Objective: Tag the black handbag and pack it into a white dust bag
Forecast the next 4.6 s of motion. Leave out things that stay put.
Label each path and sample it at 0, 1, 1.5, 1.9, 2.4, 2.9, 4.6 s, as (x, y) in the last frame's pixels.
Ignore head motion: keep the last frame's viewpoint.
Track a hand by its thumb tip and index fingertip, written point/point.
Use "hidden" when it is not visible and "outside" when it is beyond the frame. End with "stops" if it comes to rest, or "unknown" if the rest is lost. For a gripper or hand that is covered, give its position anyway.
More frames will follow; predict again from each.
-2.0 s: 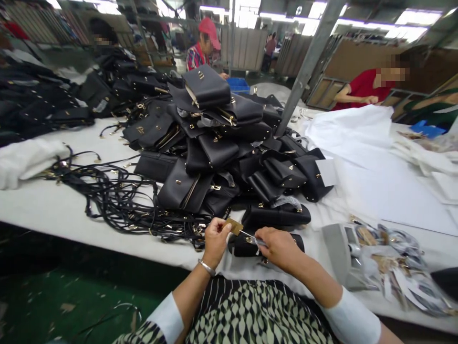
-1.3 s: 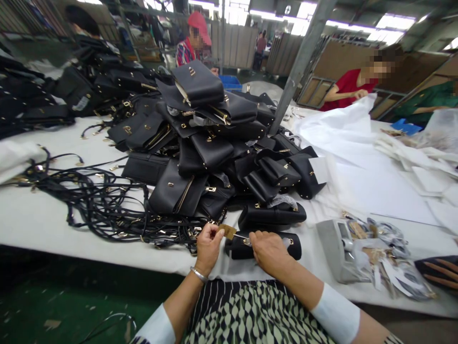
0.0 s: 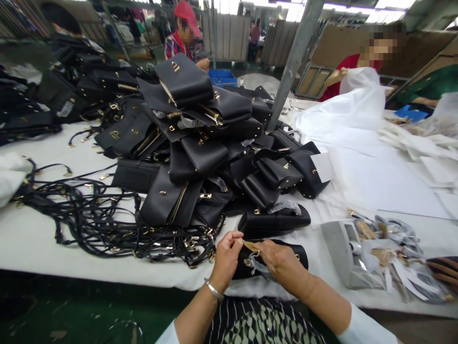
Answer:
black handbag with wrapped handle: (272, 260) (254, 268) (257, 263) (270, 251) (260, 249) (256, 254) outside
left hand: (242, 241)/(242, 239) (243, 275)/(244, 268) (242, 256)/(243, 250) (256, 260)/(261, 248) (253, 255)/(256, 243) (242, 280)/(230, 238) (325, 234)/(313, 240)
right hand: (263, 256)/(253, 250) (259, 249)/(253, 251) (252, 238)/(252, 242) (287, 248)/(282, 238) (278, 255)/(273, 234) (288, 272)/(294, 238) (455, 176)/(444, 177)

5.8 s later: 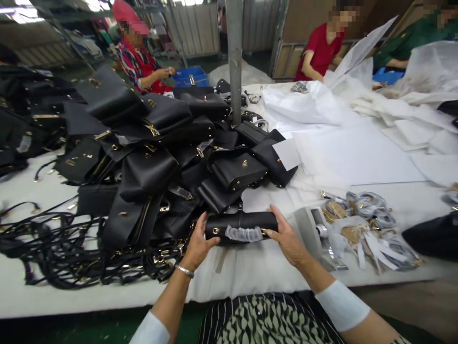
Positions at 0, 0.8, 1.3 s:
black handbag with wrapped handle: (241, 227) (243, 251) (243, 253)
left hand: (218, 236)/(205, 213) (202, 250)/(210, 247) (218, 245)/(226, 237)
right hand: (268, 229)/(270, 207) (254, 228)/(252, 225) (256, 226)/(251, 225)

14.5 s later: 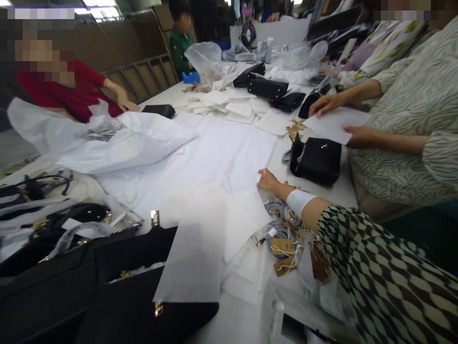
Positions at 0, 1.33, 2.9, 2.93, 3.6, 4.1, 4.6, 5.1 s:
white dust bag: (218, 162) (202, 162) hidden hidden hidden hidden hidden hidden
right hand: (258, 185)/(259, 173) (249, 175)/(245, 177) unknown

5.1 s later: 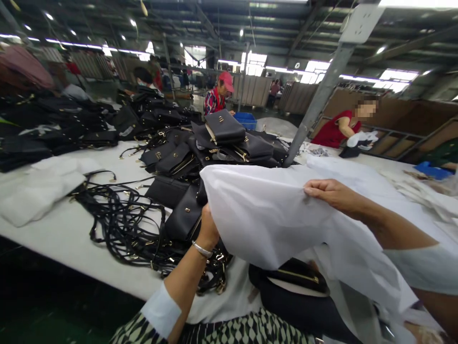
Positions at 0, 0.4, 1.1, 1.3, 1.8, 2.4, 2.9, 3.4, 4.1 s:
white dust bag: (293, 215) (290, 212) (281, 213) (280, 210) (295, 210) (321, 220) (319, 223) (312, 221) (321, 221)
left hand: (228, 205)/(224, 206) (193, 180)/(195, 182) (242, 230)/(240, 220) (244, 217)/(243, 221) (252, 214)/(249, 218) (250, 228)/(250, 232) (245, 239)/(245, 246) (245, 241)/(242, 249) (256, 250)/(253, 261)
right hand: (304, 191)/(307, 200) (304, 186)/(308, 194) (288, 186)/(292, 190) (293, 185)/(291, 178) (269, 253)/(268, 249) (277, 247)/(275, 256) (269, 265)/(268, 275) (262, 273)/(257, 265) (256, 247)/(253, 255)

